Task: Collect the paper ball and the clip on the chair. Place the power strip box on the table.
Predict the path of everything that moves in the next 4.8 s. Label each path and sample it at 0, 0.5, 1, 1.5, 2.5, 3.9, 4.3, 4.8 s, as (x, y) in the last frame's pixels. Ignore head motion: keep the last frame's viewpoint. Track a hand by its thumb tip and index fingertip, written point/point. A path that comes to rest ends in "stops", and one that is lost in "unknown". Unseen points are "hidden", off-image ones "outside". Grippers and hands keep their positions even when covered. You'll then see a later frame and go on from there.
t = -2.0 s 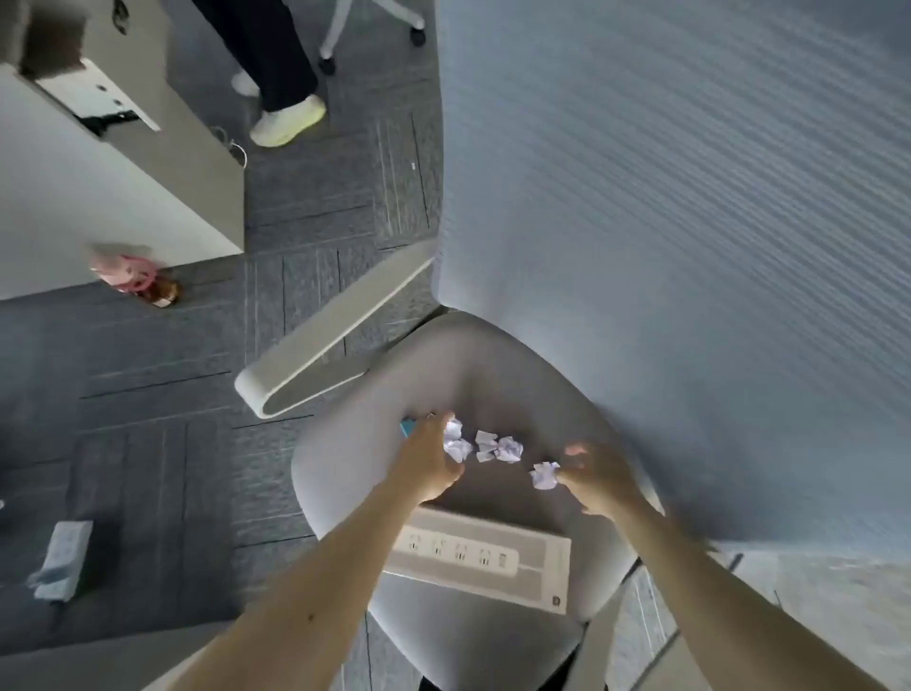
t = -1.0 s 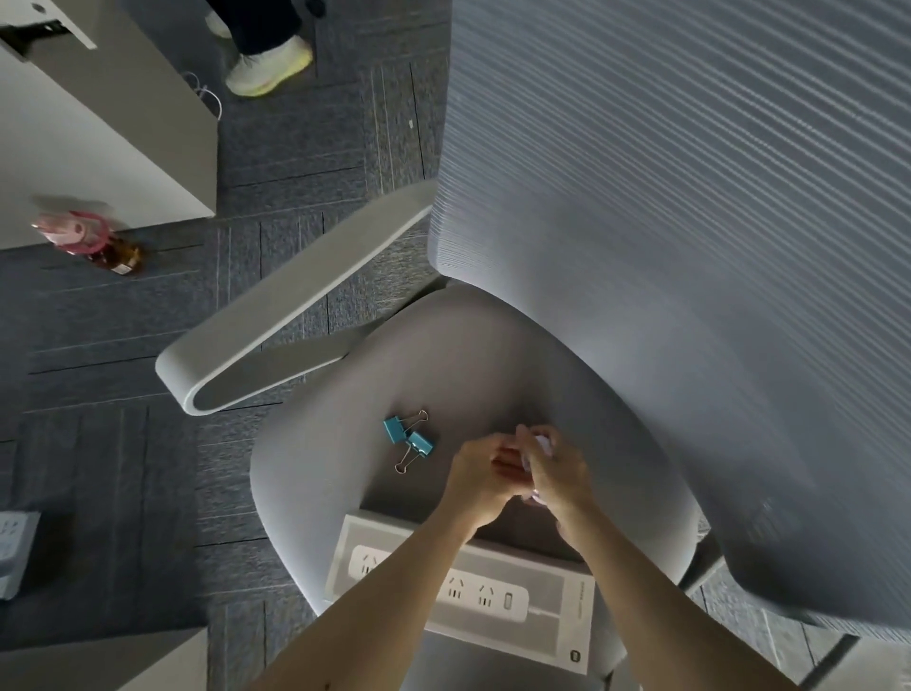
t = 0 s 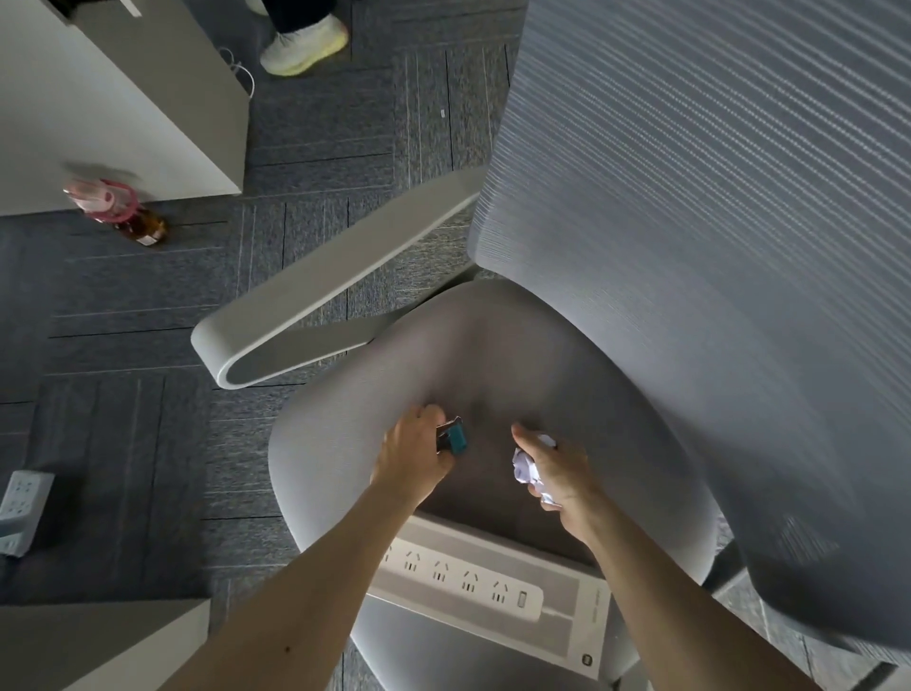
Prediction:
crumpled white paper balls: (532, 467) (514, 469) (531, 476) (570, 495) hidden hidden outside hidden
teal binder clips: (453, 436) (490, 427) (503, 441) (541, 461) hidden hidden outside hidden
white power strip box: (481, 590) (481, 590) (481, 590) (485, 611) hidden outside outside hidden
left hand: (445, 450)/(439, 426) (487, 448)/(486, 441) (510, 486)/(501, 419) (441, 628)/(441, 555) unknown
right hand: (513, 425)/(525, 464) (480, 432)/(503, 469) (497, 450)/(502, 463) (531, 459)/(539, 483) unknown

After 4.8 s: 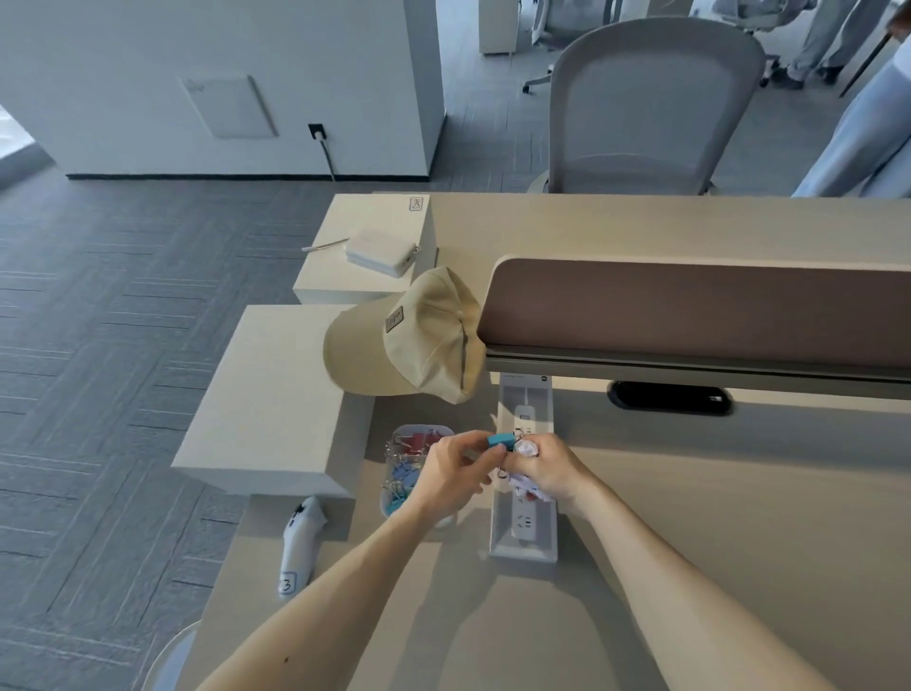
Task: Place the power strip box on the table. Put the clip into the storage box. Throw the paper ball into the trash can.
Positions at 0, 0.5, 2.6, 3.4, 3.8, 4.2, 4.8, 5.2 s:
crumpled white paper balls: (527, 470) (450, 472) outside outside outside outside outside hidden
teal binder clips: (501, 442) (417, 465) hidden hidden hidden hidden hidden hidden
left hand: (503, 446)/(509, 443) (413, 465)/(418, 470) outside/(45, 483) outside outside outside outside unknown
right hand: (492, 455)/(504, 468) (426, 448)/(432, 465) (11, 502)/outside outside outside outside outside unknown

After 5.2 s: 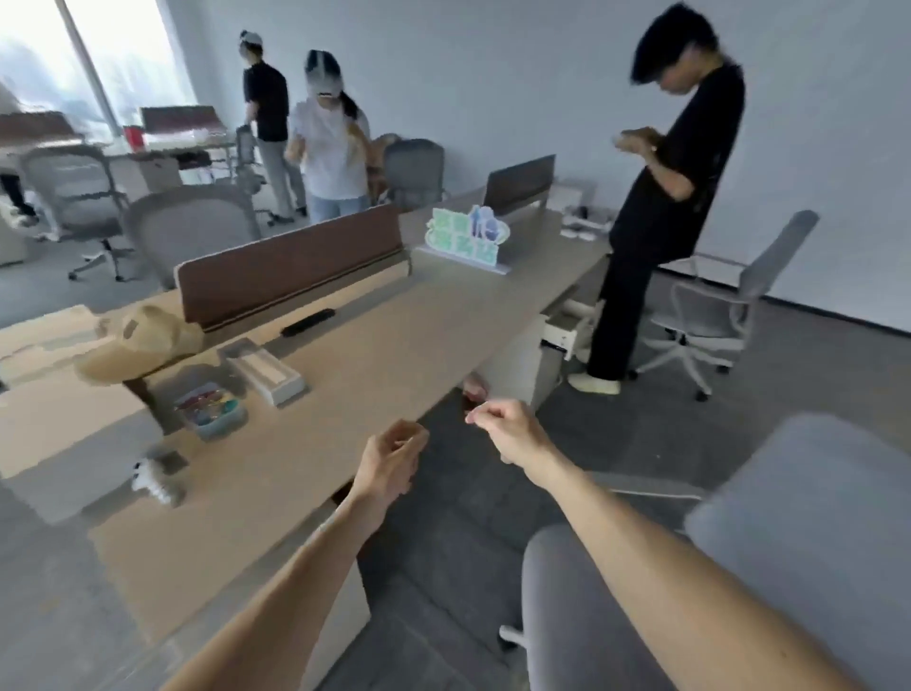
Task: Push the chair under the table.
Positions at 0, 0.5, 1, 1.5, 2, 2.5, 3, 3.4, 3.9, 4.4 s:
gray office chair: (712, 570) (712, 570) (744, 604) (723, 612) (630, 586) (557, 568) (531, 537) (501, 511) (461, 464) (455, 457)
left hand: (423, 436)/(428, 444) outside outside outside outside (782, 570)/(753, 557) (613, 494)/(613, 525) (541, 443)/(540, 468) (471, 366)/(468, 383) (449, 347)/(451, 359)
right hand: (478, 418)/(468, 427) outside outside outside (893, 482)/(851, 434) (758, 467)/(754, 473) (678, 444)/(704, 446) (614, 400)/(633, 404) (530, 334)/(546, 333) (504, 318)/(519, 314)

